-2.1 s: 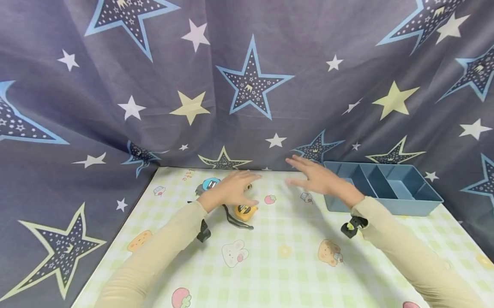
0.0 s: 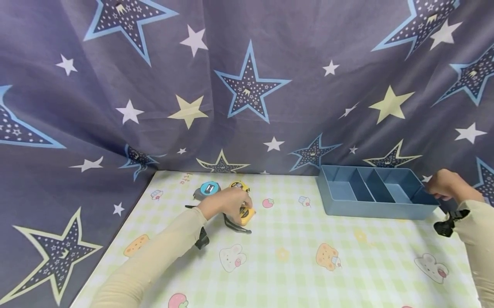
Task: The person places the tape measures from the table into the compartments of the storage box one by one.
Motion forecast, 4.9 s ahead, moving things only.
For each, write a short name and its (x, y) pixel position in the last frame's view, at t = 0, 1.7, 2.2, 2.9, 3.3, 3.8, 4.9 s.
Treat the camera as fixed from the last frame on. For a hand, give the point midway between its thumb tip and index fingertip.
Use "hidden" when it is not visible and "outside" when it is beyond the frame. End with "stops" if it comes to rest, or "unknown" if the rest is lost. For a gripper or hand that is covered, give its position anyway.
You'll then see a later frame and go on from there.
blue compartment storage box: hidden hidden hidden (324, 188) (316, 189) (311, 190) (304, 189)

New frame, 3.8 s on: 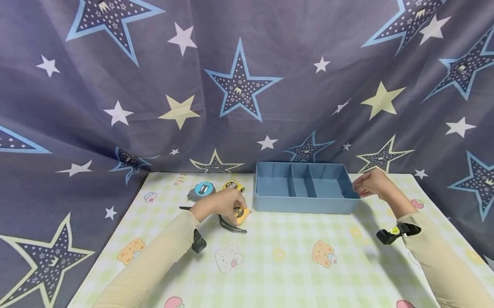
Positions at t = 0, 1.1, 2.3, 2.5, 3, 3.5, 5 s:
orange-yellow tape measure: (240, 214) (241, 214) (238, 215) (237, 215) (232, 204) (233, 190) (260, 155)
left hand: (236, 215) (236, 215) (233, 219) (231, 218) (228, 207) (229, 193) (256, 159)
right hand: (345, 188) (336, 178) stops

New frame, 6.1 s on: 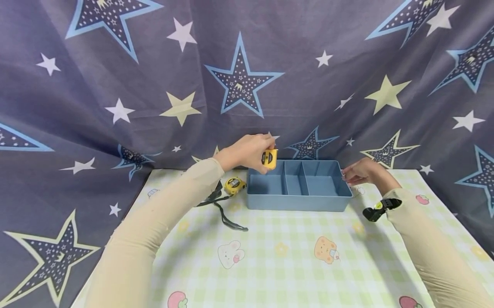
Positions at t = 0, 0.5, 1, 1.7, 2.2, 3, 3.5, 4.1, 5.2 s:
orange-yellow tape measure: (269, 158) (272, 162) (273, 164) (275, 170) (273, 172) (273, 178) (273, 181) stops
left hand: (264, 161) (268, 164) (268, 167) (269, 171) (268, 172) (267, 178) stops

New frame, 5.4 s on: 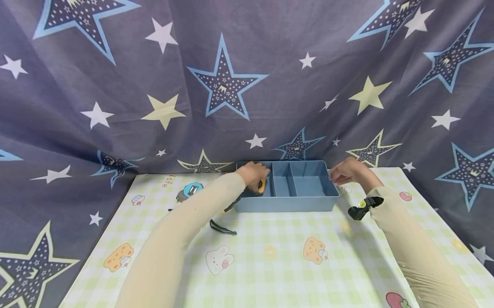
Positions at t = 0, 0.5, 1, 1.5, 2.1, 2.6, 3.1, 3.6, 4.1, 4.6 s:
left hand: (257, 183) (259, 184) (259, 184) (254, 179) (239, 169) (224, 170) (223, 184) (221, 189) stops

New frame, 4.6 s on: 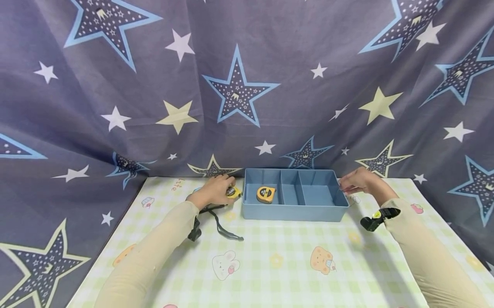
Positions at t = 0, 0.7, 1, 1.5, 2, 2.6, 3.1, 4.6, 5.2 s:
yellow tape measure with black strap: (233, 192) (232, 193) (232, 195) (233, 196) (233, 195) (232, 196) (229, 191) (245, 154) (259, 144)
left hand: (228, 194) (228, 195) (228, 195) (229, 196) (228, 198) (226, 197) (225, 192) (240, 155) (253, 145)

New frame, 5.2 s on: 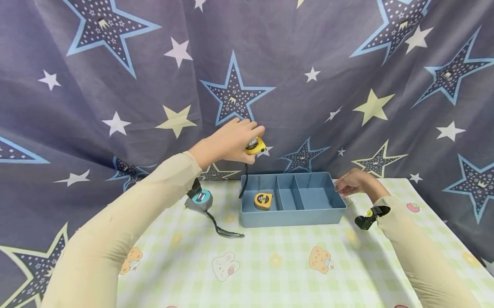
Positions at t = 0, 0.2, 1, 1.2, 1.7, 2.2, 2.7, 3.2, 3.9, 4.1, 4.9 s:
yellow tape measure with black strap: (255, 145) (262, 144) (277, 151) (282, 142) (295, 127) (307, 136) (305, 147) (310, 136) (307, 162) (304, 167) (291, 179)
left hand: (250, 147) (256, 147) (271, 154) (276, 145) (291, 130) (302, 139) (301, 147) (305, 138) (303, 161) (300, 166) (287, 181)

